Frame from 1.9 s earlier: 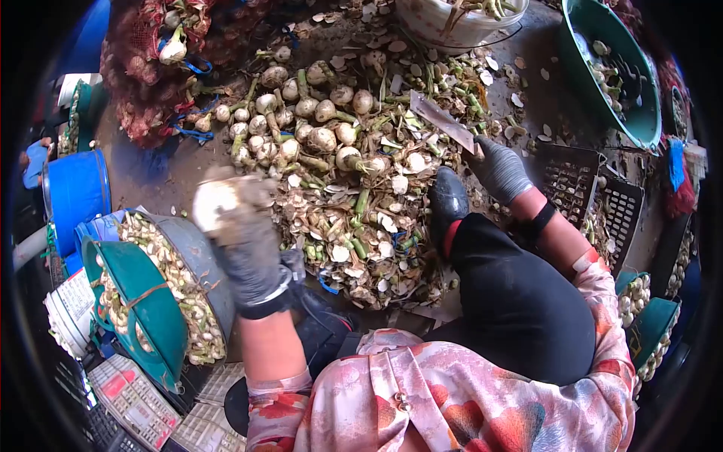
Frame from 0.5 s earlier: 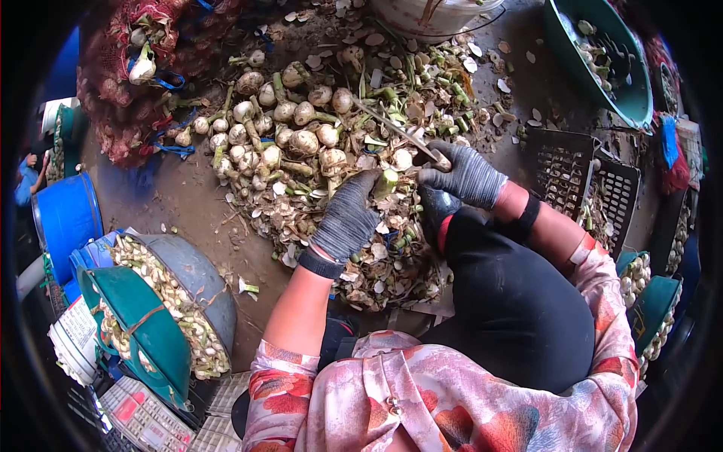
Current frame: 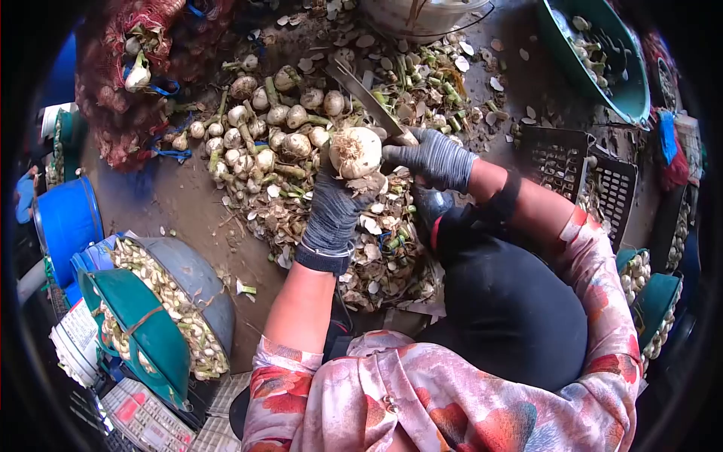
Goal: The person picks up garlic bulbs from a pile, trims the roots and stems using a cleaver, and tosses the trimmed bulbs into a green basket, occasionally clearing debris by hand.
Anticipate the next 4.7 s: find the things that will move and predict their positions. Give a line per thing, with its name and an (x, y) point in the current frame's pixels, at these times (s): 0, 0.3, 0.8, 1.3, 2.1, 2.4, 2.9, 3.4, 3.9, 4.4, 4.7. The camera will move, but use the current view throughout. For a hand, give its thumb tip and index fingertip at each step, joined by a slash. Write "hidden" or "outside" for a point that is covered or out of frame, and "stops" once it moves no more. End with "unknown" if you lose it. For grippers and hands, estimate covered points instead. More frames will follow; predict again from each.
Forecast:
cleaver: (371, 104) (360, 194) (382, 158) (424, 101) (384, 149) (404, 116) (394, 92) (369, 185) (433, 116) (405, 104) (407, 129)
garlic bulb: (355, 151) (355, 159) (356, 186) (119, 371) hidden hidden hidden hidden hidden hidden hidden
garlic bulb: (319, 137) (319, 137) (319, 137) (319, 137) (352, 154) (370, 163) (360, 139) (368, 153) (374, 196) hidden hidden
garlic bulb: (296, 146) (296, 146) (296, 146) (296, 146) (296, 146) (296, 146) (296, 146) (296, 146) (296, 146) (296, 146) (310, 152)
left hand: (327, 155)/(364, 140) (359, 175)/(364, 152) (368, 182)/(368, 167) (101, 331)/(104, 284) (351, 150)/(349, 136) (374, 181)/(368, 156) (382, 164)/(359, 129) (347, 162)/(353, 139) (392, 216)/(354, 163) (128, 277)/(134, 239) (310, 139)/(288, 130)
right hand: (384, 151)/(395, 162) (427, 197)/(423, 177) (423, 164)/(421, 153) (444, 137)/(452, 125) (429, 171)/(427, 153) (423, 164)/(432, 146) (404, 143)/(409, 139) (438, 189)/(430, 175) (458, 146)/(461, 135) (428, 146)/(434, 132) (432, 163)/(438, 147)

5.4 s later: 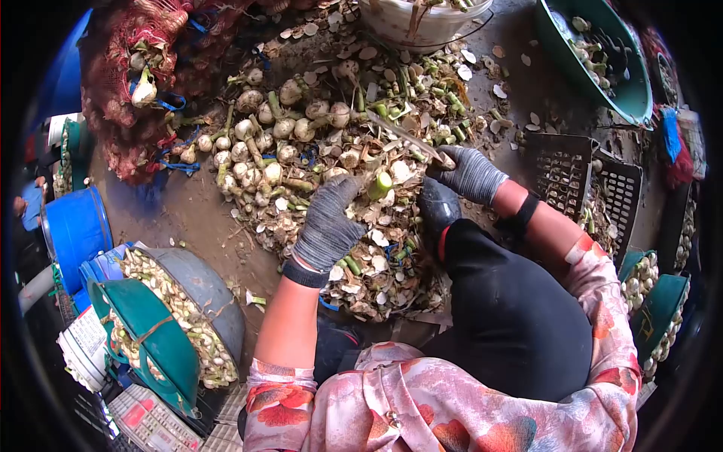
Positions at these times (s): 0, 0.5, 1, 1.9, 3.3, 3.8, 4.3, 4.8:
cleaver: (407, 138) (384, 101) (359, 205) (327, 245) (360, 175) (324, 181) (335, 231) (399, 113)
garlic bulb: (364, 189) (350, 167) (362, 166) (295, 225) hidden hidden hidden hidden
garlic bulb: (336, 176) hidden hidden hidden hidden (340, 203) (337, 192) (341, 205)
left hand: (373, 209)/(366, 178) (374, 191)/(358, 162) (348, 183)/(368, 164) (335, 266)/(306, 220) (344, 184)/(339, 167) (360, 209)/(350, 178) (331, 205)/(339, 176) (364, 221)/(343, 175)
right hand: (423, 174)/(428, 160) (392, 157)/(402, 172) (427, 197)/(419, 182) (374, 218)/(368, 202) (408, 190)/(411, 172) (378, 205)/(372, 176) (399, 222)/(392, 205) (422, 154)/(428, 141)

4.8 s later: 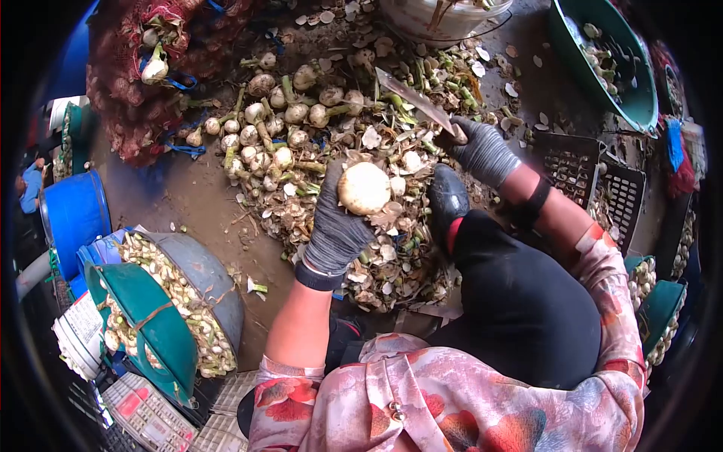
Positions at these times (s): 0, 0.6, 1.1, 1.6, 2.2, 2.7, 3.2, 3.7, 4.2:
cleaver: (418, 103) (365, 203) (382, 96) (368, 171) (406, 119) (399, 149) (378, 169) (395, 98) (375, 138)
garlic bulb: (364, 188) (355, 177) (390, 172) (355, 192) hidden hidden hidden hidden hidden
garlic bulb: (282, 156) (282, 156) (282, 156) (282, 156) (282, 156) (305, 167) (342, 186) (364, 171) (359, 160)
left hand: (385, 205)/(363, 160) (361, 191)/(359, 167) (375, 169)/(355, 140) (362, 197)/(352, 174) (232, 187)/(226, 175) (295, 162)/(298, 145) (356, 193)/(353, 174) (362, 191)/(353, 157) (386, 170)/(368, 132)
right hand: (439, 144)/(444, 132) (420, 179)/(419, 168) (396, 180)/(393, 153) (418, 182)/(415, 162) (431, 158)/(438, 146) (432, 177)/(433, 160) (416, 180)/(416, 164) (396, 147)/(402, 149) (423, 167)/(425, 144)

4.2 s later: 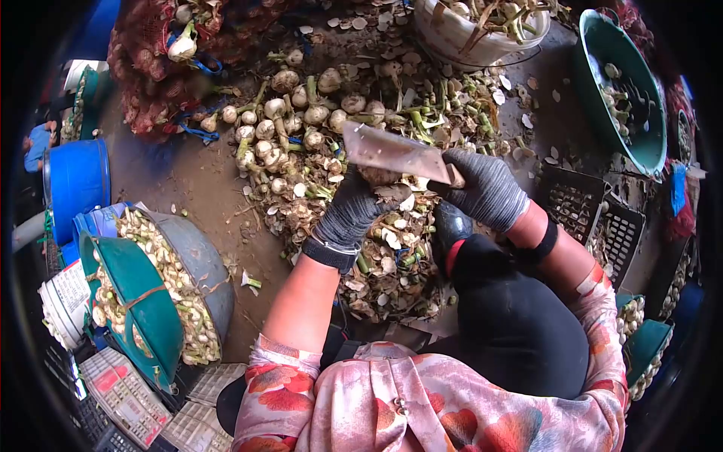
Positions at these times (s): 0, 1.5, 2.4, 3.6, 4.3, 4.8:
cleaver: (396, 154) (402, 158) (464, 136) (438, 107) (402, 203) (457, 130)
garlic bulb: (378, 173) (378, 209) hidden hidden hidden hidden
garlic bulb: (316, 114) (316, 114) hidden (406, 154) (403, 169) (170, 219)
left hand: (404, 186)/(390, 146) (408, 228)/(383, 180) (319, 103)/(309, 109) (409, 169)/(402, 141) (386, 166)/(410, 163) (192, 258)/(188, 198)
right hand: (439, 188)/(444, 166) (444, 178)/(449, 175) (474, 173)/(483, 163) (432, 147)/(432, 168) (465, 208)/(458, 192) (481, 167)/(486, 158)

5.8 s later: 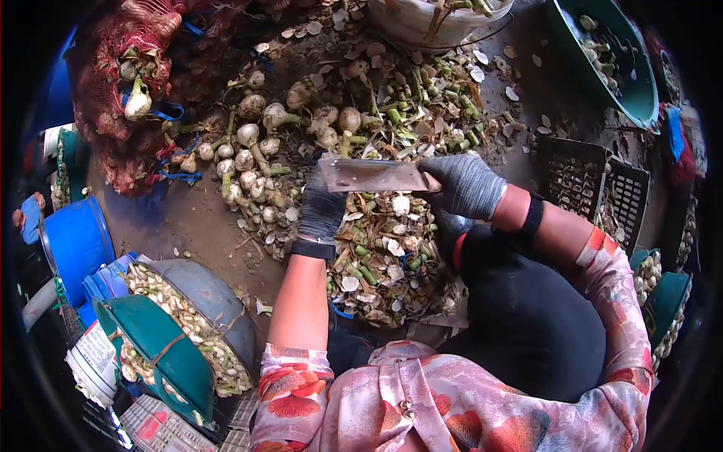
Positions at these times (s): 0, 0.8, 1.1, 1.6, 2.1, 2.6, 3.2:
cleaver: (375, 175) (422, 101) (397, 197) (401, 212) (391, 224) (402, 216) (446, 133)
garlic bulb: hidden (394, 170) (393, 167) (404, 183) (389, 191) (391, 196) hidden
left hand: (342, 173)/(339, 158) (417, 192)/(390, 147) (374, 184)/(386, 162) (416, 208)/(404, 174) (357, 196)/(385, 174) (407, 221)/(397, 191) (127, 294)/(130, 255)
right hand: (424, 192)/(424, 175) (427, 156)/(436, 165) (461, 203)/(457, 189) (458, 201)/(454, 192) (461, 225)/(448, 210) (452, 202)/(444, 190) (466, 171)/(471, 156)

